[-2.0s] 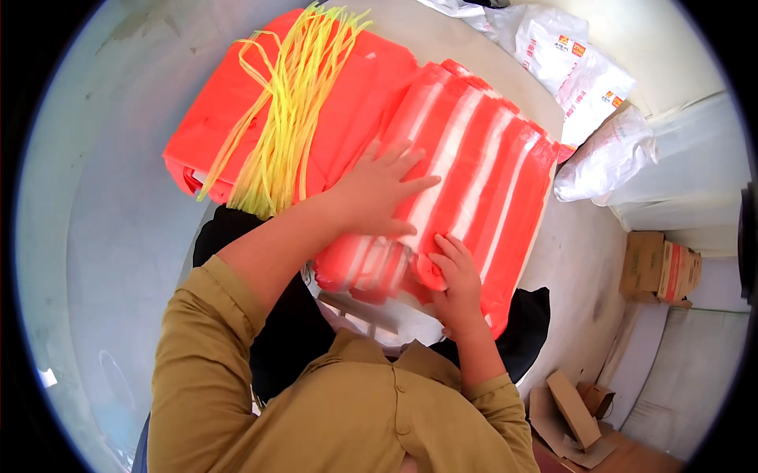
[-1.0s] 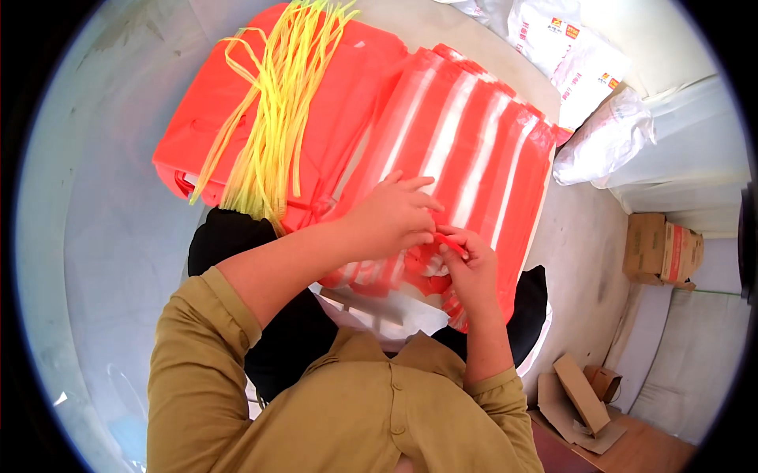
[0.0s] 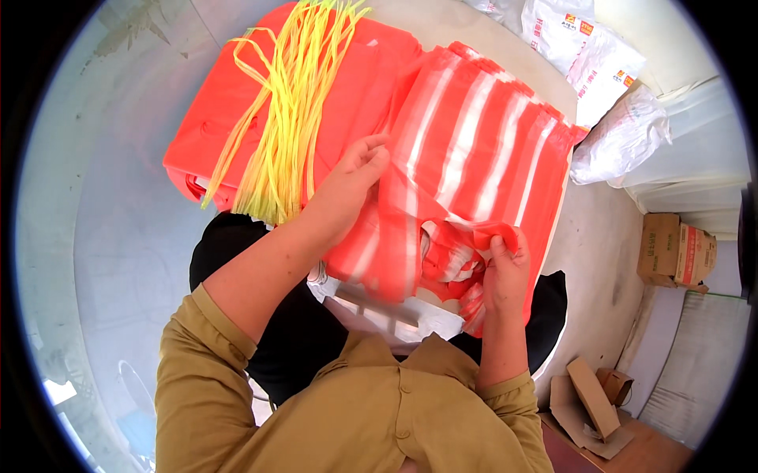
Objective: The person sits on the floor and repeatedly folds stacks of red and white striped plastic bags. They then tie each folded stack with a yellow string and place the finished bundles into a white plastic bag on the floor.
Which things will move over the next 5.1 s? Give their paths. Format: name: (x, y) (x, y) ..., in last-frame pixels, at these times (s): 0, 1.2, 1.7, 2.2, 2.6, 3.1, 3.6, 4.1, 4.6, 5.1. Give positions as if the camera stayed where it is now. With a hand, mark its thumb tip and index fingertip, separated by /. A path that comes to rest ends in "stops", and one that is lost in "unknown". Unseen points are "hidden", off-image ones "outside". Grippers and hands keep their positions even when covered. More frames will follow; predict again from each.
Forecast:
bundle of red and white striped plastic bags: (457, 177) (467, 177) (469, 177) (470, 173) (472, 182) stops
left hand: (383, 150)/(388, 140) (441, 211)/(445, 179) (433, 234)/(458, 224) (442, 248)/(449, 240) (441, 238)/(451, 230) (442, 236)/(460, 217) (441, 237)/(453, 224) (443, 236)/(454, 221) (443, 238)/(457, 221) (428, 249)/(444, 241)
right hand: (494, 234)/(492, 227) (447, 282)/(448, 272) (460, 268)/(460, 259) (469, 246)/(465, 233) (543, 263)/(544, 247) (546, 284)/(538, 256) (550, 318)/(530, 284) (533, 320)/(511, 295) (553, 268)/(544, 247) (546, 326)/(511, 308)

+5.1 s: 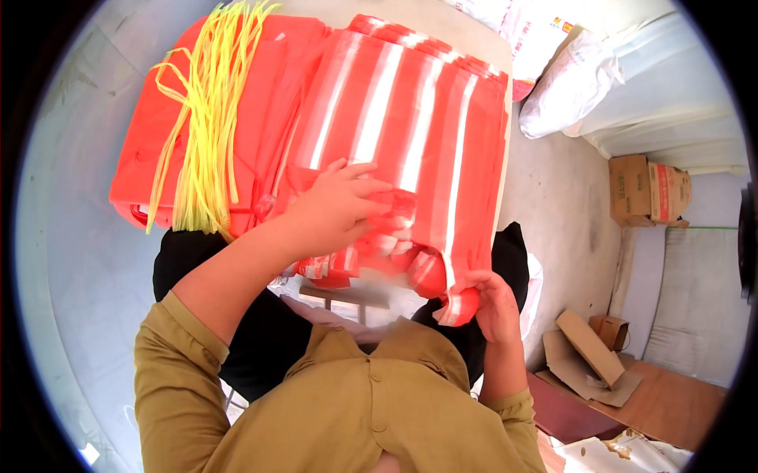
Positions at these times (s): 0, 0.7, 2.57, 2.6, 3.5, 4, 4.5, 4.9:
bundle of red and white striped plastic bags: (396, 151) (392, 141) (391, 145) (391, 145) (394, 135) (392, 137) (387, 143) (386, 144)
left hand: (362, 227)/(377, 216) (369, 235)/(379, 226) (378, 215)/(376, 207) (378, 213)/(375, 205) (364, 215)/(380, 194) (326, 207)/(345, 181) (317, 178)/(311, 163) (305, 181)/(306, 165)
right hand: (505, 285)/(466, 273) (461, 189)/(424, 188) (389, 257)/(390, 243) (389, 254)/(389, 237) (409, 228)/(396, 202) (419, 228)/(404, 212) (416, 177)/(430, 186) (419, 182)/(430, 189)

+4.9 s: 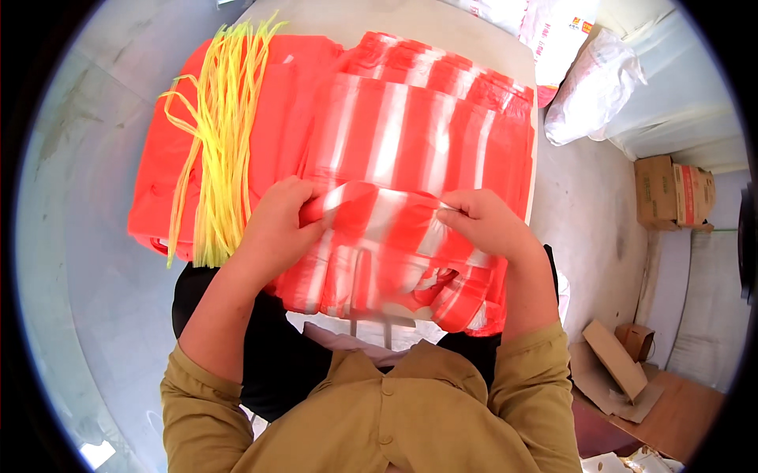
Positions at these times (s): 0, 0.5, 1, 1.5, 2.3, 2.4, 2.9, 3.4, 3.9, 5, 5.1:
bundle of red and white striped plastic bags: (405, 177) (396, 186) (394, 183) (401, 171) (412, 177) (413, 178) (413, 185) (410, 207) (412, 205) (405, 199) (406, 205)
left hand: (323, 220)/(323, 202) (297, 226)/(312, 214) (312, 241)/(322, 224) (333, 213)/(329, 193) (325, 217)/(313, 202) (318, 230)/(316, 203) (305, 229)/(319, 210) (325, 193)/(319, 194) (327, 183)/(318, 181) (331, 224)/(346, 196) (324, 231)/(338, 203)
right hand: (441, 215)/(453, 221) (443, 280)/(434, 265) (451, 271)/(440, 256) (440, 196)/(450, 204) (480, 261)/(482, 234) (483, 259)/(483, 233) (505, 257)/(499, 243) (503, 217)/(501, 222) (497, 222)/(512, 207) (465, 246)/(444, 207) (478, 249)/(449, 214)

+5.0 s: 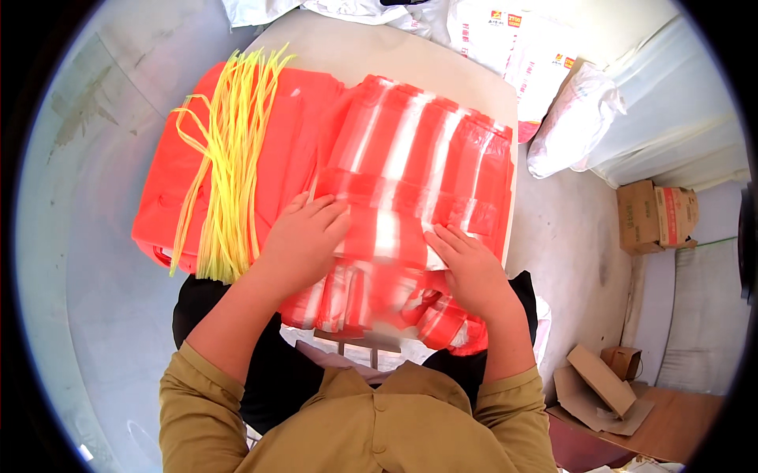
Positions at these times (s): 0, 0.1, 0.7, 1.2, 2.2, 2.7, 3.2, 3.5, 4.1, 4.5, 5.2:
bundle of red and white striped plastic bags: (397, 227) (397, 232) (391, 222) (392, 217) (404, 216) (408, 208) (417, 201) (423, 199) (420, 204) (413, 202) (414, 210)
left hand: (330, 247)/(345, 222) (323, 252)/(338, 227) (365, 249)/(379, 202) (353, 234)/(372, 207) (385, 281)/(369, 226) (390, 271)/(391, 210) (374, 275)/(392, 224) (380, 279)/(403, 239) (389, 282)/(404, 243) (394, 319)/(405, 260) (365, 260)/(369, 222)
right hand: (449, 271)/(431, 235) (461, 272)/(436, 241) (408, 254)/(404, 212) (413, 236)/(401, 212) (427, 228)/(444, 198) (425, 208)/(428, 189) (433, 180)/(446, 166) (469, 139)/(461, 128) (394, 217)/(389, 174) (405, 182)/(406, 146) (425, 230)/(456, 195)

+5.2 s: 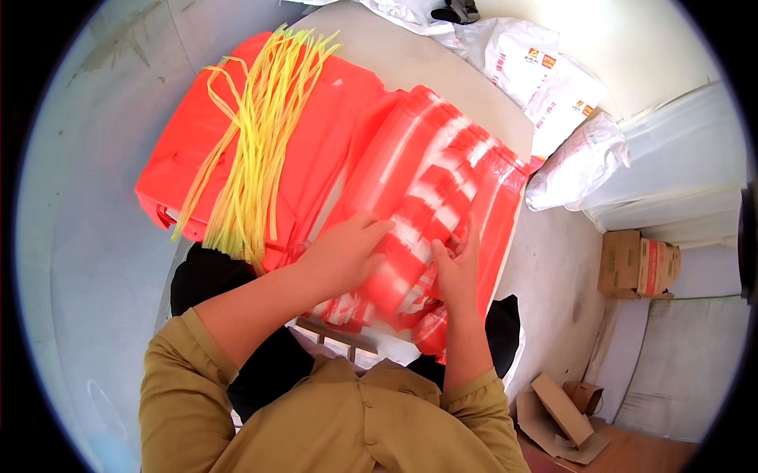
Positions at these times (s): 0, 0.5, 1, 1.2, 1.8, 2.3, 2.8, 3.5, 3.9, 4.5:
bundle of red and white striped plastic bags: (429, 221) (416, 211) (420, 210) (418, 211) (433, 223) (396, 224) (385, 225) (390, 214) (401, 229) (398, 228)
yellow string: hidden hidden hidden hidden (313, 153) (351, 165) (358, 194) (418, 233) (438, 231) (403, 203)
left hand: (377, 260)/(387, 224) (382, 273)/(398, 242) (349, 236)/(338, 230) (296, 210)/(286, 202) (331, 200)/(333, 197) (398, 244)/(397, 230) (392, 233)/(393, 215) (377, 218)/(369, 181) (379, 231)/(385, 211) (387, 248)/(398, 235)
right hand: (433, 241)/(466, 214) (419, 230)/(455, 202) (410, 235)/(457, 197) (411, 238)/(456, 195) (433, 232)/(454, 208) (411, 242)/(420, 218) (461, 276)/(460, 278) (440, 253)/(444, 246) (444, 235)/(432, 233) (402, 232)/(405, 213)

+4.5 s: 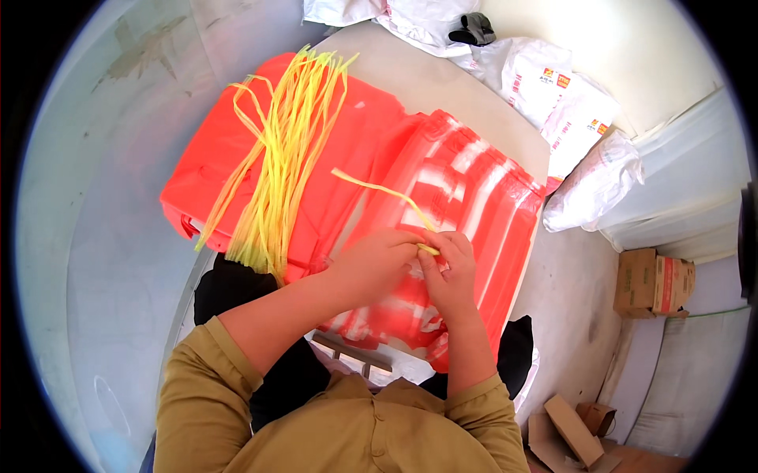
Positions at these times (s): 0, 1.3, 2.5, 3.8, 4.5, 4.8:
yellow string: (424, 225) (419, 246) (413, 236) (423, 238) (421, 246) (423, 247)
left hand: (408, 268)/(419, 255) (418, 249)/(413, 249) (405, 238)/(396, 237) (415, 244)/(410, 246) stops
right hand: (423, 252)/(426, 234) (424, 261)/(420, 252) (421, 244)/(424, 258) (421, 254)/(420, 239) (423, 251)/(429, 238) (421, 254)/(428, 240)

